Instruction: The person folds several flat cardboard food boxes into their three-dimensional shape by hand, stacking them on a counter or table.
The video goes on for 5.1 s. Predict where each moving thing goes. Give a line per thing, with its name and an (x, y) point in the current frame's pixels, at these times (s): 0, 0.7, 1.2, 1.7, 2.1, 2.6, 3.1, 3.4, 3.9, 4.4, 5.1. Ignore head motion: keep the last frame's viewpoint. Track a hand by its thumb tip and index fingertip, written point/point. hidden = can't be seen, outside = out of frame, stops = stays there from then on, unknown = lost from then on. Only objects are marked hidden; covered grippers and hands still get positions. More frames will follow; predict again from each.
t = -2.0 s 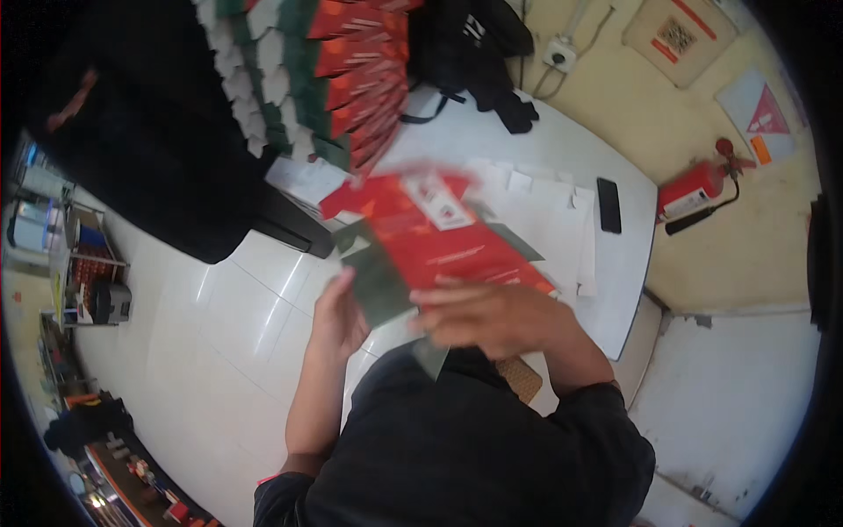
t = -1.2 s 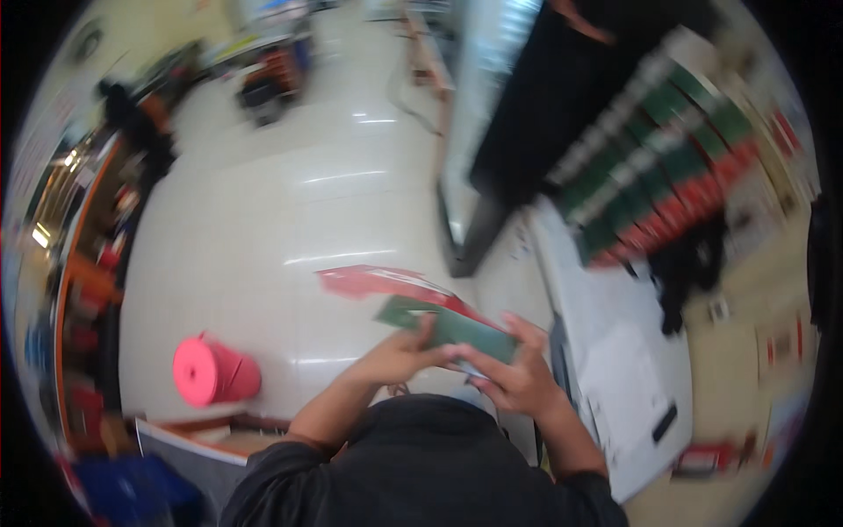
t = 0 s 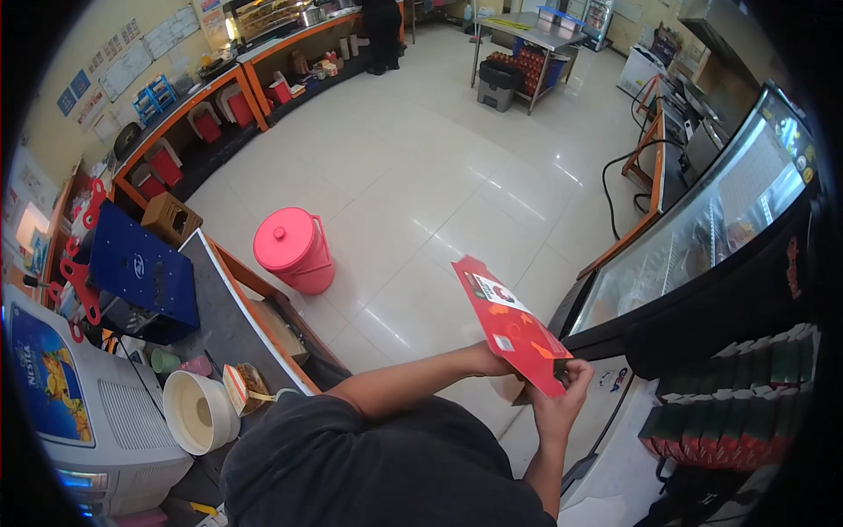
red and green cardboard food box: (516, 329) (543, 375) (584, 428) (593, 422) (616, 459) (690, 499) hidden hidden hidden hidden hidden
left hand: (540, 365)/(547, 348) (526, 367)/(554, 356) (530, 435)/(557, 397) (548, 416)/(576, 405) (574, 452)/(594, 445) (676, 461)/(682, 448) (743, 479)/(749, 469) (709, 413)/(708, 403) (680, 386)/(676, 377) (671, 381)/(668, 368) unknown
right hand: (532, 375)/(564, 358) (579, 401)/(543, 382) (556, 415)/(570, 398) (552, 436)/(575, 407) (612, 473)/(599, 485) (644, 497)/(647, 499) unknown

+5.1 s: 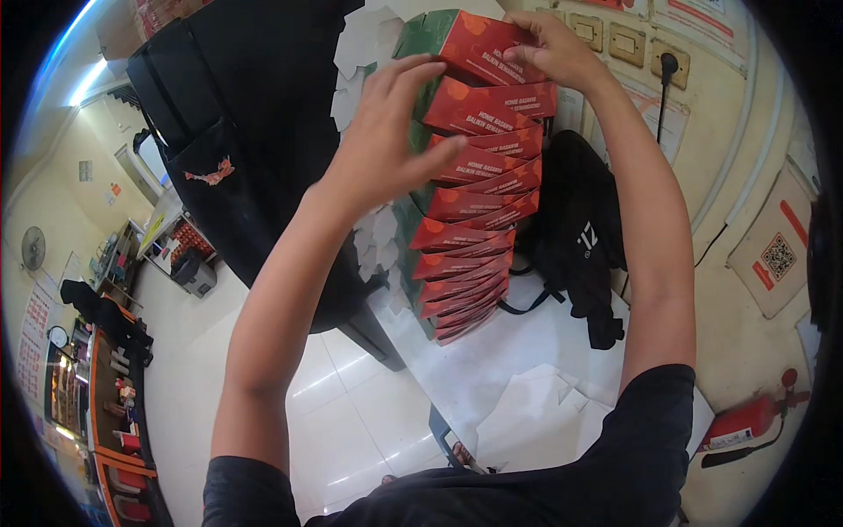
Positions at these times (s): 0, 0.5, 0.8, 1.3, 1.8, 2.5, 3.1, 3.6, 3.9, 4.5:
red and green cardboard food box: (468, 46) (497, 42) (460, 57) (446, 44) (450, 48) (461, 42) stops
pile of flat white box blanks: (540, 419) (540, 419) (540, 419) (540, 419) (540, 419) (540, 419) (540, 419) (540, 419) (551, 451) (567, 449)
left hand: (458, 136)/(438, 72) (451, 120)/(443, 88) (437, 115)/(423, 87) (422, 115)/(401, 98) (426, 116)/(414, 78) (434, 110)/(423, 67) (420, 357)/(417, 346) (500, 440)/(500, 412) (509, 436)/(505, 412) (502, 425)/(502, 399)
right hand: (510, 55)/(498, 42) (547, 42)/(536, 33) (499, 73)/(488, 60) (549, 39)/(508, 51) (538, 55)/(514, 68) (571, 64)/(540, 72) (584, 357)/(590, 352) (581, 461)/(614, 475) (584, 483)/(612, 488) (577, 490)/(601, 495)

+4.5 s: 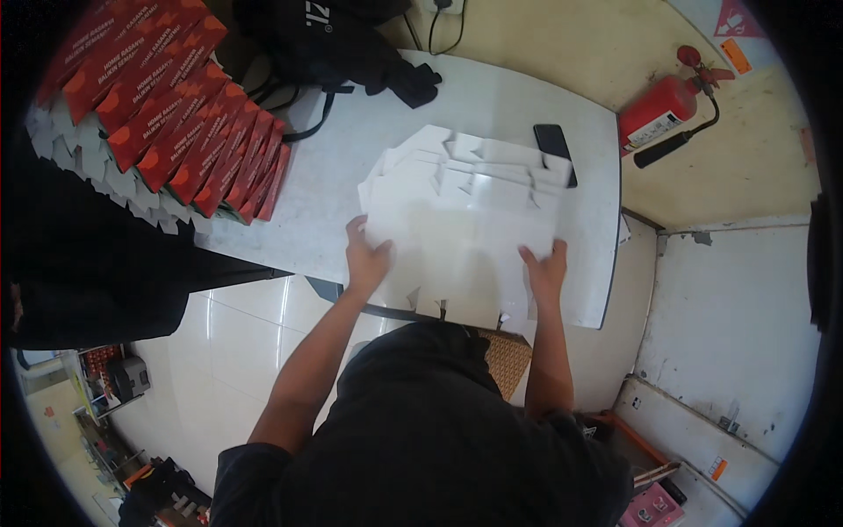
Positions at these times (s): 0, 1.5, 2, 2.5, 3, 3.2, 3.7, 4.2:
red and green cardboard food box: (461, 244) (240, 413) (252, 501) (262, 508) (250, 494) (252, 491) (255, 457) (260, 450)
pile of flat white box blanks: (468, 217) (508, 233) stops
left hand: (387, 240)/(364, 217) (266, 422)/(256, 387) (260, 495)/(250, 483) (265, 516)/(253, 496) (256, 496)/(248, 489) (256, 493)/(245, 483) (268, 467)/(246, 475) (259, 477)/(241, 476)
right hand: (520, 250)/(550, 240) (324, 456)/(301, 473) (290, 511)/(266, 510) (278, 504)/(247, 504) (273, 494)/(253, 506) (273, 496)/(251, 504) (268, 444)/(241, 421) (284, 462)/(288, 456)

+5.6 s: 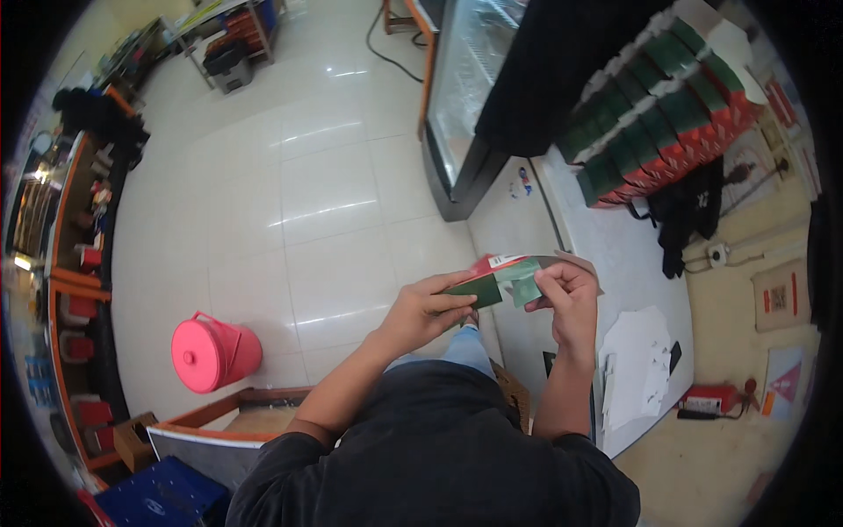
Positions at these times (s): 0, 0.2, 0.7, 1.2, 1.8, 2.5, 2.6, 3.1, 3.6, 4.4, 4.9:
red and green cardboard food box: (516, 279) (527, 285) (628, 282) (678, 282) (688, 288) (624, 217) (627, 221) (627, 226) (627, 226) (627, 226) (664, 277)
red and green cardboard food box: (637, 369) (637, 369) (637, 369) (637, 369) (637, 369) (637, 369) (628, 355) (627, 361) (661, 359) (633, 366) (619, 354)
pile of flat white box blanks: (639, 372) (639, 372) (639, 372) (639, 372) (639, 372) (639, 372) (633, 366) (627, 373) (635, 380) (620, 375) (605, 373)
left hand: (466, 311)/(473, 294) (499, 304)/(504, 284) (585, 285)/(592, 268) (633, 273)/(639, 261) (639, 290)/(643, 244) (576, 205)/(569, 212) (578, 208)/(567, 213) (539, 231)/(527, 223) (507, 250)/(505, 251) (557, 300)/(556, 295) (652, 294)/(661, 293)
right hand: (538, 270)/(533, 280) (519, 298)/(525, 310) (608, 288)/(613, 299) (648, 275)/(645, 288) (645, 269)/(638, 265) (629, 384)/(644, 401) (629, 400)/(644, 414) (636, 415)/(648, 415) (677, 402)/(679, 402) (651, 413)/(648, 426) (616, 409)/(621, 414)

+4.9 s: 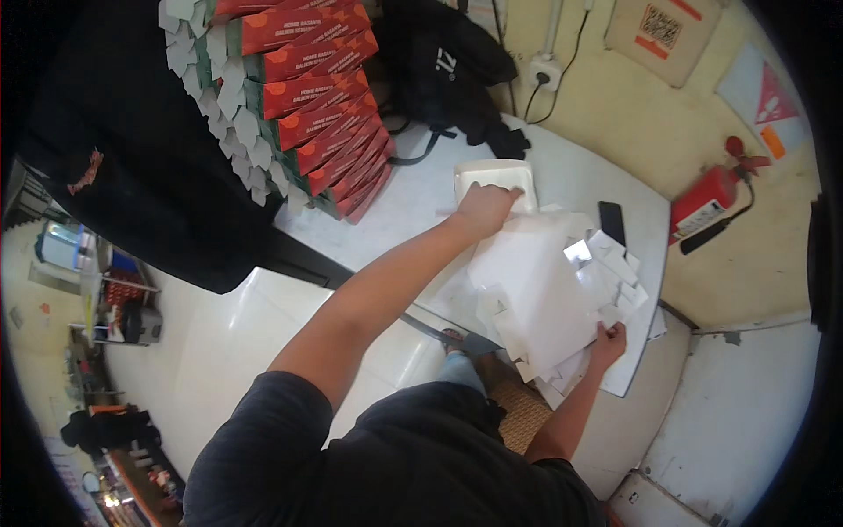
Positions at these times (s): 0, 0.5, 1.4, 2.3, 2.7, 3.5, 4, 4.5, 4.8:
red and green cardboard food box: (495, 187) (388, 199) (381, 223) stops
red and green cardboard food box: (540, 290) (538, 270) (434, 325) (260, 438) (264, 429) (259, 427) (309, 391) (284, 405) (297, 413)
pile of flat white box blanks: (560, 300) (554, 290) (581, 273) stops
left hand: (497, 221)/(511, 202) (370, 186)/(370, 185) (427, 316)/(454, 305) (308, 435)/(303, 401) (235, 406)/(276, 391) (285, 416)/(284, 394) (273, 400)/(273, 382) (306, 415)/(288, 407) (275, 443)/(265, 413)
right hand: (600, 324)/(610, 323) (598, 303)/(603, 293) (523, 389)/(482, 377) (330, 450)/(296, 433) (329, 445)/(300, 432) (307, 423)/(297, 400) (371, 391)/(367, 370) (332, 403)/(325, 394) (315, 403)/(311, 382)

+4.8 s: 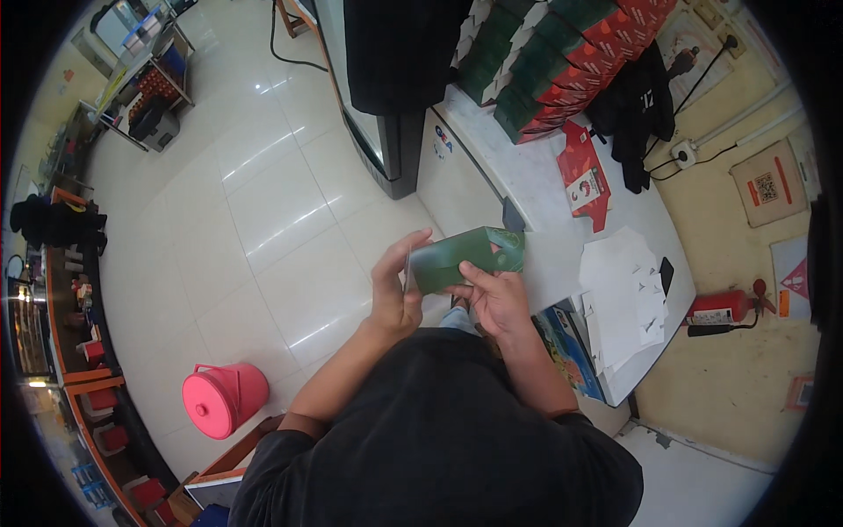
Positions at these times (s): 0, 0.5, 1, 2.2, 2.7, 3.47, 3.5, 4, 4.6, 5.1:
red and green cardboard food box: (582, 178) (582, 178) (582, 178) (594, 169) (548, 157) (529, 179) (529, 183) (544, 173) stops
red and green cardboard food box: (472, 258) (486, 264) (553, 260) (659, 196) (571, 137) (574, 134) (570, 135) stops
pile of flat white box blanks: (623, 298) (623, 298) (623, 298) (623, 298) (623, 298) (623, 298) (623, 298) (623, 298) (605, 309) (618, 304)
left hand: (406, 284)/(409, 242) (463, 299)/(468, 269) (500, 281)/(513, 257) (576, 175)/(577, 174) (522, 112)/(532, 108) (535, 172)/(524, 171) (534, 173)/(526, 172) (529, 187)/(522, 188) (551, 267)/(553, 264) (493, 242)/(499, 246)
right hand: (467, 262)/(464, 240) (475, 278)/(478, 249) (559, 264)/(544, 250) (657, 250)/(653, 241) (578, 182)/(572, 181) (579, 176)/(576, 176) (574, 179)/(572, 180) (612, 210)/(619, 201) (626, 355)/(636, 362) (665, 335)/(672, 328)

